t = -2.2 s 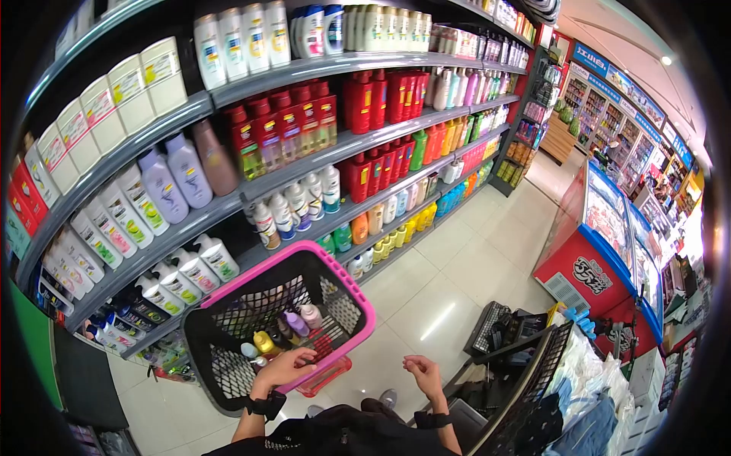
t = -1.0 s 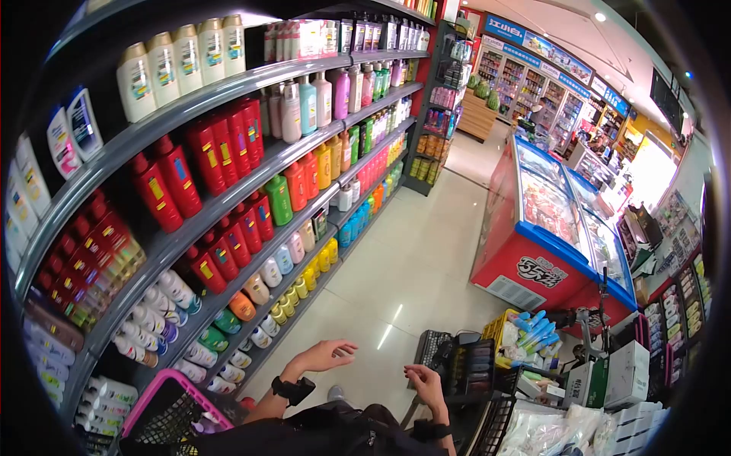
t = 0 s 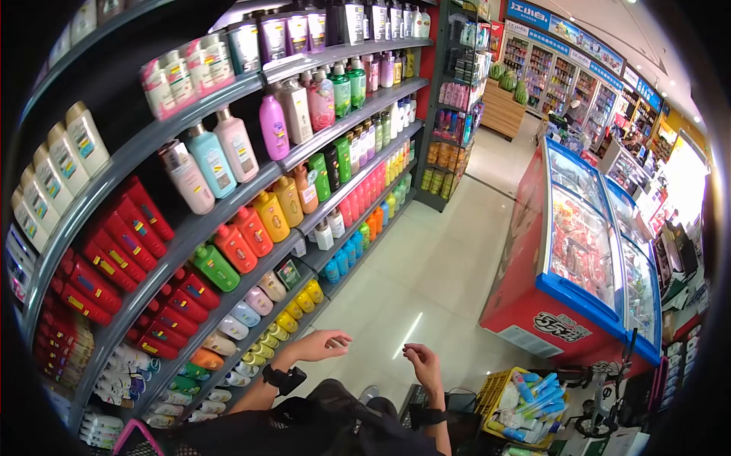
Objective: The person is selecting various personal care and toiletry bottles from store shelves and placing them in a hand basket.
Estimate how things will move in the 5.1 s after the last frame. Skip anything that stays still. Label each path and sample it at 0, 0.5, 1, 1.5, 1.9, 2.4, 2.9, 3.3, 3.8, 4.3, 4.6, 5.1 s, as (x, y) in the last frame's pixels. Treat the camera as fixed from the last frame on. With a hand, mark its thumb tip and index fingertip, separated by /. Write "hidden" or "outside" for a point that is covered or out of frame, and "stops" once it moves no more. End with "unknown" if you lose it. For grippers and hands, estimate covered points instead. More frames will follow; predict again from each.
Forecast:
green pump bottle with white pump: (356, 85) (356, 85) (356, 85) (356, 85) (356, 85) (356, 85) (356, 85) (354, 85) (362, 86) (371, 92) (378, 90) (400, 101)
left hand: (345, 353)/(351, 341) (401, 263)/(404, 259) (404, 191)/(404, 191) (406, 154)/(403, 155) (414, 126)/(410, 126) (385, 98)/(379, 94) (369, 80)/(362, 74) (375, 80)/(365, 74) (377, 77)/(365, 70) (383, 83)/(372, 73) (388, 80)/(378, 67) (412, 87)/(396, 80)
right hand: (407, 351)/(405, 348) (447, 275)/(445, 273) (435, 203)/(433, 204) (433, 164)/(431, 166) (438, 131)/(435, 132) (400, 91)/(395, 89) (366, 66)/(362, 57) (368, 67)/(363, 56) (381, 66)/(375, 53) (394, 71)/(389, 59) (402, 70)/(397, 57) (418, 73)/(409, 62)

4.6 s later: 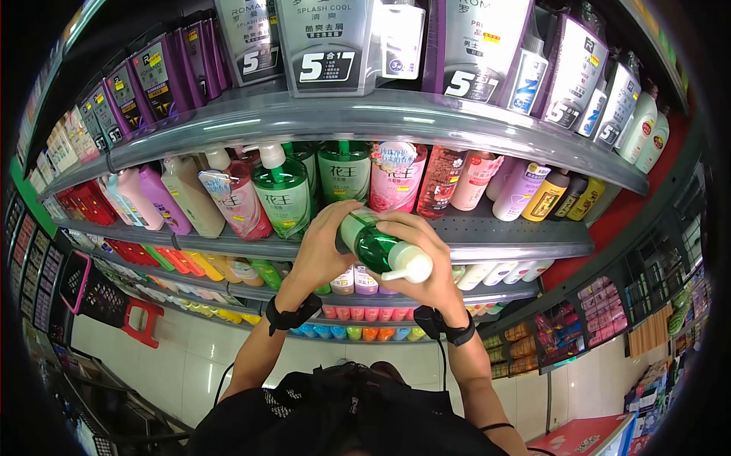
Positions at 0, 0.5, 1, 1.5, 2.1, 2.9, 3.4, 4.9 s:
green pump bottle with white pump: (377, 244) (394, 301) (405, 333) (348, 359) (219, 393) (140, 353) (113, 332) (68, 308)
left hand: (363, 254)/(360, 207) (384, 325)/(381, 272) (403, 363)/(396, 318) (339, 393)/(330, 351) (198, 425)/(185, 394) (118, 360)/(113, 348) (94, 332)/(92, 325) (55, 303)/(56, 304)
right hand: (378, 276)/(385, 228) (409, 327)/(420, 272) (439, 314)/(431, 299) (349, 347)/(346, 340) (167, 400)/(163, 389) (109, 352)/(103, 331) (87, 323)/(82, 305) (51, 297)/(53, 295)

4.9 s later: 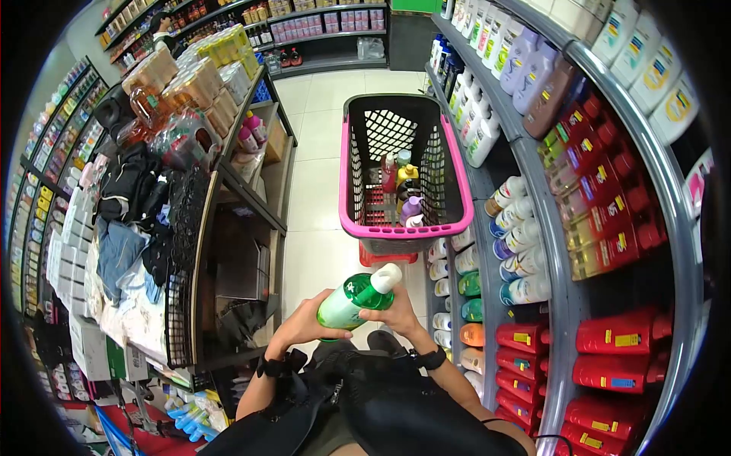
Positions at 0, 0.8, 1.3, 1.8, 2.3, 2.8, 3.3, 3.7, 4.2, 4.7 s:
green pump bottle with white pump: (356, 300) (302, 205) (308, 145) (328, 118) (332, 103) (359, 110) (383, 126) (381, 152) (374, 165) (379, 178)
left hand: (351, 335)/(343, 297) (257, 187)/(270, 165) (277, 111)/(286, 97) (295, 79)/(312, 71) (303, 61)/(323, 55) (333, 63)/(355, 61) (371, 75)/(386, 80) (386, 114)/(390, 115) (385, 136)/(383, 133) (385, 155)/(387, 151)
right hand: (358, 313)/(361, 283) (269, 174)/(287, 159) (293, 99)/(306, 95) (325, 69)/(328, 71) (324, 50)/(332, 55) (360, 56)/(363, 60) (383, 79)/(392, 85) (385, 122)/(396, 123) (380, 141)/(392, 141) (388, 150)/(401, 153)

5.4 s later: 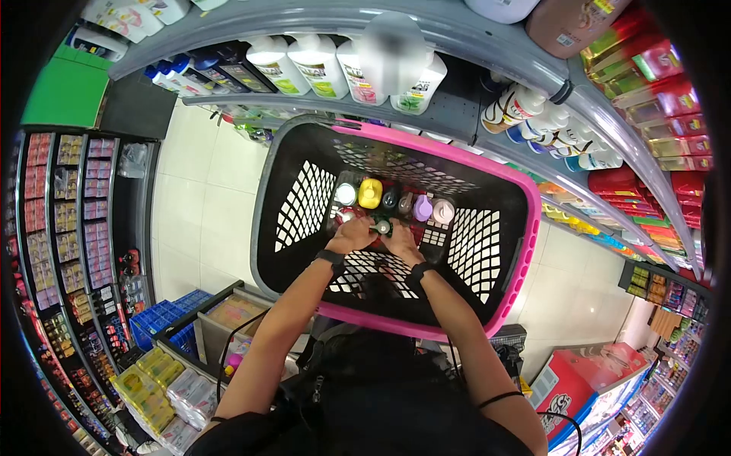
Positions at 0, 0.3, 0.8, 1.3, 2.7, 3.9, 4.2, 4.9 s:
left hand: (375, 234)/(371, 225) (351, 254)/(352, 237) (290, 334)/(295, 314) (310, 362)/(316, 344) (571, 378)/(574, 369) (647, 340)/(648, 335) (654, 328)/(654, 324) (685, 286)/(686, 282)
right hand: (381, 234)/(393, 213) (388, 239)/(393, 230) (403, 326)/(405, 314) (406, 366)/(410, 357) (561, 388)/(559, 383) (634, 355)/(633, 351) (647, 341)/(646, 338) (686, 290)/(685, 286)

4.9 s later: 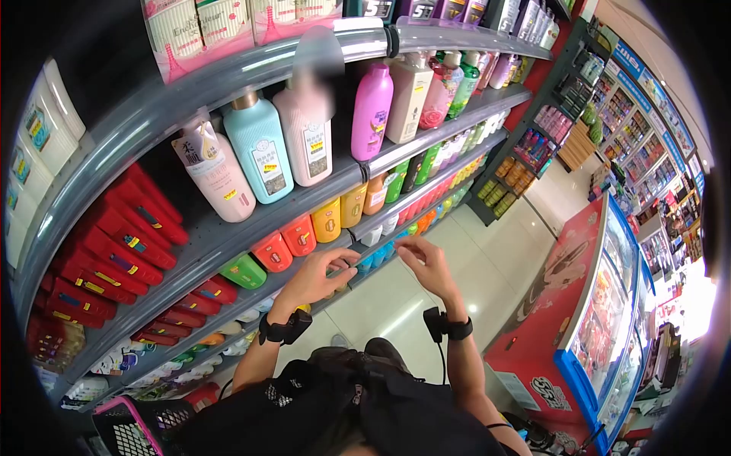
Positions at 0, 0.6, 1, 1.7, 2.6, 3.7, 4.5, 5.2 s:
pale pink pump bottle with gold collar: (306, 132) (306, 132) (312, 135) (321, 135) (352, 165) (383, 290) outside outside
left hand: (355, 272)/(357, 256) (311, 225)/(304, 201) (318, 213)/(311, 189) (341, 199)/(320, 170) (369, 178)/(348, 127) (401, 316)/(367, 279) outside outside
right hand: (400, 247)/(396, 239) (332, 154)/(340, 123) (315, 135)/(332, 94) (327, 145)/(340, 84) (366, 193)/(365, 149) (421, 308)/(402, 271) outside outside

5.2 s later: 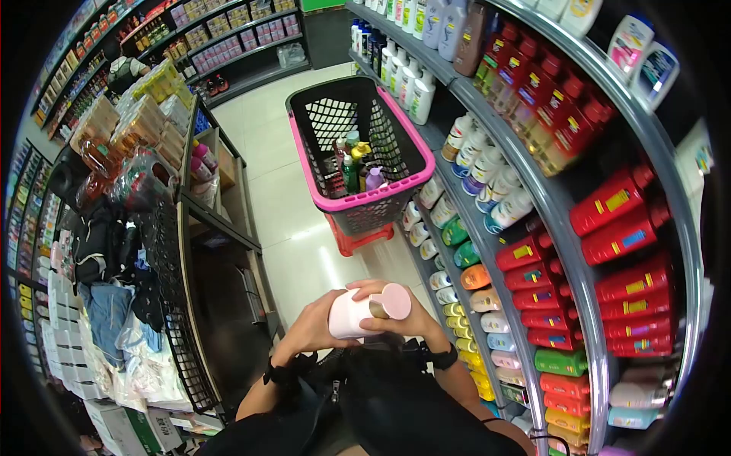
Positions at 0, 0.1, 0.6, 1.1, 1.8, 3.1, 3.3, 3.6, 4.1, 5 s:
pale pink pump bottle with gold collar: (359, 312) (352, 284) (331, 197) (309, 136) (340, 135) (359, 180) stops
left hand: (355, 343)/(347, 293) (347, 309)/(340, 261) (318, 200)/(320, 168) (287, 129)/(305, 106) (319, 128)/(336, 116) (360, 166)/(359, 169) (357, 167)/(357, 169) (355, 159)/(357, 161) (340, 116)/(349, 117) (329, 151)/(344, 156)
right hand: (364, 325)/(356, 296) (366, 288)/(357, 255) (337, 163)/(340, 146) (300, 100)/(313, 94) (322, 111)/(333, 107) (356, 168)/(369, 165) (358, 165)/(365, 163) (355, 156)/(362, 158) (358, 126)/(366, 131) (346, 214)/(351, 218)

